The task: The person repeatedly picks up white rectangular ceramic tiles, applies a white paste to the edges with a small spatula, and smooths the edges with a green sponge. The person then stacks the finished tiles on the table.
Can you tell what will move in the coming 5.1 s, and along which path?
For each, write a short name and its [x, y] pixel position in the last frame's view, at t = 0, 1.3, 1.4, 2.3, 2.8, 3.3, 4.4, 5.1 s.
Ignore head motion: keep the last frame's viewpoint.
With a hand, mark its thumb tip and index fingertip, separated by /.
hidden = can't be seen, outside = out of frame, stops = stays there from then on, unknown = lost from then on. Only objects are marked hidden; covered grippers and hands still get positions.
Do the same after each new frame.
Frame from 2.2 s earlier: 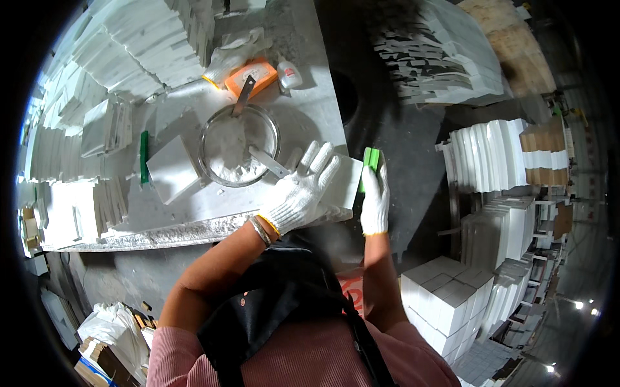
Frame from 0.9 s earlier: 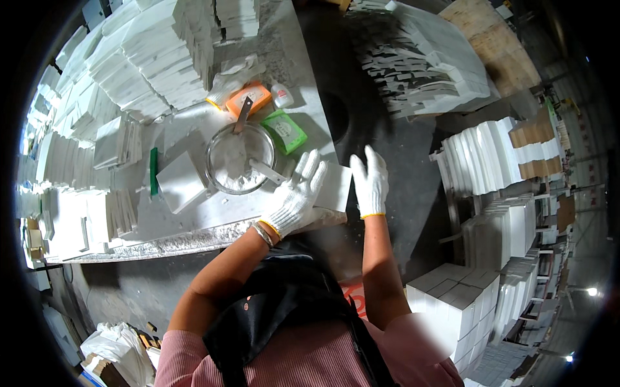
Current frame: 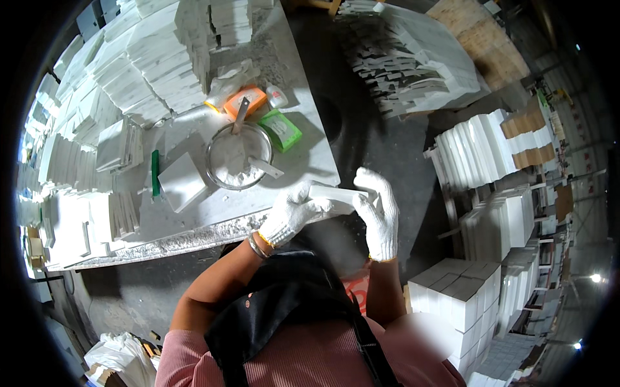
white square tile: [336, 196] [328, 219] [328, 219] [350, 201] [343, 197] [324, 196] [277, 217] [240, 203]
left hand: [327, 204]/[329, 195] [321, 209]/[328, 207] [321, 209]/[329, 207] [300, 221]/[310, 223] [302, 225]/[306, 228] [305, 232]/[315, 212] [275, 234]/[275, 209] [239, 215]/[238, 198]
right hand: [354, 196]/[361, 177] [387, 193]/[358, 186] [377, 200]/[352, 194] [373, 198]/[370, 190] [368, 196]/[363, 191] [345, 205]/[342, 192] [294, 207]/[296, 196] [276, 172]/[275, 157]

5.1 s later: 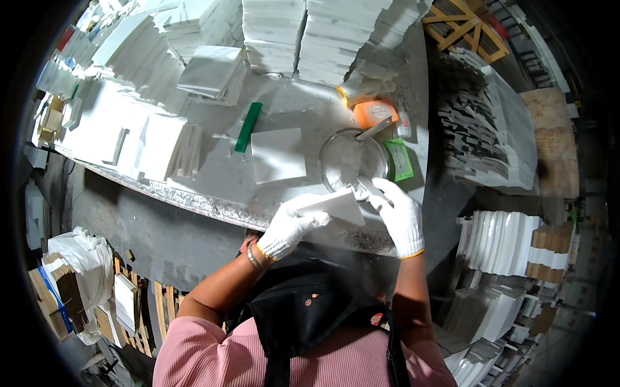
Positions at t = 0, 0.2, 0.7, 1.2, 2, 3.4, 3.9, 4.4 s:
small white glue bottle: [403, 125] [403, 125] [403, 125] [403, 125] [403, 125] [410, 125] [405, 188] [387, 194]
right hand: [374, 196]/[378, 181] [391, 189]/[390, 176] [379, 184]/[375, 175] [392, 191]/[387, 181] [389, 197]/[388, 180] [400, 133]/[410, 128] [401, 196]/[402, 179] [383, 204]/[386, 186]

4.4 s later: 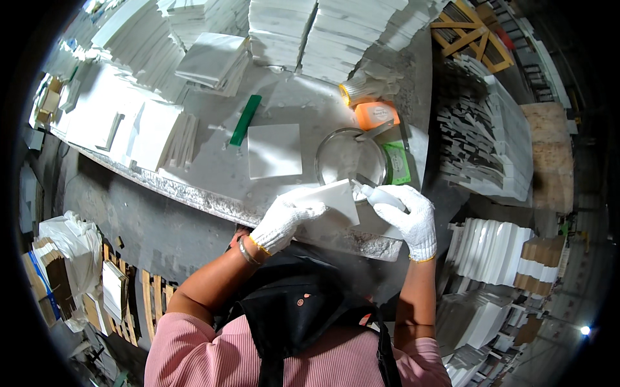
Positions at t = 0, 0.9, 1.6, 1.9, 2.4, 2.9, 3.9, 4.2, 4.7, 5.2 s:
small white glue bottle: [384, 198] [396, 195] [410, 137] [404, 133] stops
right hand: [378, 207]/[382, 189] [393, 204]/[396, 185] [403, 141]/[411, 136] [397, 140]/[402, 133] [403, 145]/[406, 128] [381, 194]/[384, 179] [387, 198]/[384, 185] [389, 198]/[386, 186] [391, 196]/[390, 184] [401, 171]/[404, 163]

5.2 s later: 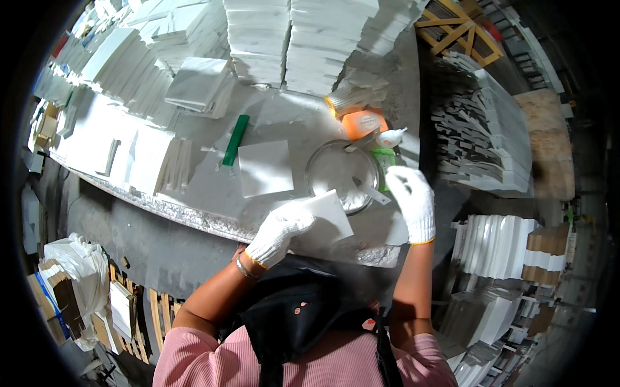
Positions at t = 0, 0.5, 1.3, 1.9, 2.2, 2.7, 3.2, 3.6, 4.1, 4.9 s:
small white glue bottle: [389, 138] [394, 136] [371, 202] [368, 202] [368, 201] [368, 201] [420, 166] [405, 148] [391, 140] [392, 139]
right hand: [393, 177]/[395, 168] [391, 141]/[394, 132] [368, 213]/[371, 192] [366, 212]/[369, 194] [366, 212]/[369, 193] [367, 213]/[370, 194] [415, 169]/[418, 161] [400, 153]/[405, 147] [400, 154]/[404, 137] [378, 193]/[374, 184]

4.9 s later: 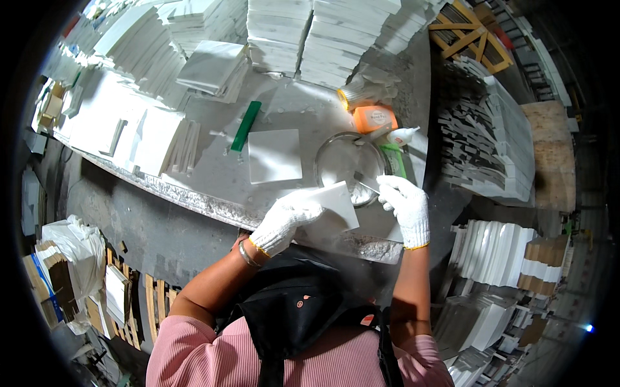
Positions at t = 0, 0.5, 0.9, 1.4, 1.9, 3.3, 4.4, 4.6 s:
white square tile: [326, 208] [327, 210] [327, 209] [337, 211] [377, 236] [391, 219] stops
small flat metal blade: [369, 186] [370, 191] [375, 184] [382, 194] [419, 242] [409, 232] [402, 230] [402, 226]
left hand: [319, 211]/[323, 193] [319, 210]/[323, 192] [318, 209]/[323, 191] [329, 195]/[340, 193] [376, 235]/[377, 223] [373, 244]/[392, 212] [364, 238]/[387, 206] [363, 238]/[387, 207]
right hand: [385, 188]/[381, 179] [390, 198]/[386, 186] [391, 195]/[391, 181] [389, 205]/[392, 194] [418, 257]/[420, 246] [412, 248]/[416, 237] [407, 246]/[410, 235] [405, 245]/[409, 233]

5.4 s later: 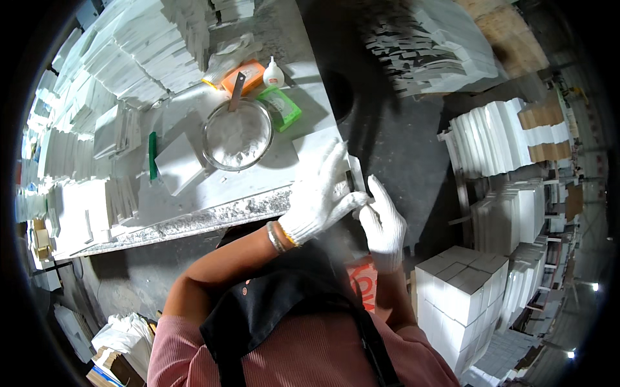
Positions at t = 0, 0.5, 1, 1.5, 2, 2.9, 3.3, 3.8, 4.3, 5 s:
white square tile: [320, 155] [320, 155] [320, 155] [320, 155] [317, 155] [313, 155] [313, 157] [313, 157] [314, 142] [320, 147]
small flat metal blade: [356, 176] [398, 196] [385, 210] [351, 200] [360, 165] [341, 159] [341, 161] [345, 154] [366, 148] [333, 141]
left hand: [361, 201]/[340, 147] [372, 220]/[366, 210] [354, 216]/[344, 225] [334, 196]/[325, 174] [316, 183]/[308, 144] [317, 189]/[308, 150] [316, 191]/[308, 153] [316, 192]/[309, 150] [312, 161]/[311, 137] [309, 161]/[312, 140]
right hand: [368, 208]/[374, 181] [396, 225]/[409, 202] [390, 232]/[395, 213] [361, 214]/[364, 208] [366, 184]/[370, 178] [353, 178]/[354, 167] [350, 177]/[352, 167] [353, 171]/[354, 163] [369, 165]/[367, 168] [359, 137]/[347, 128]

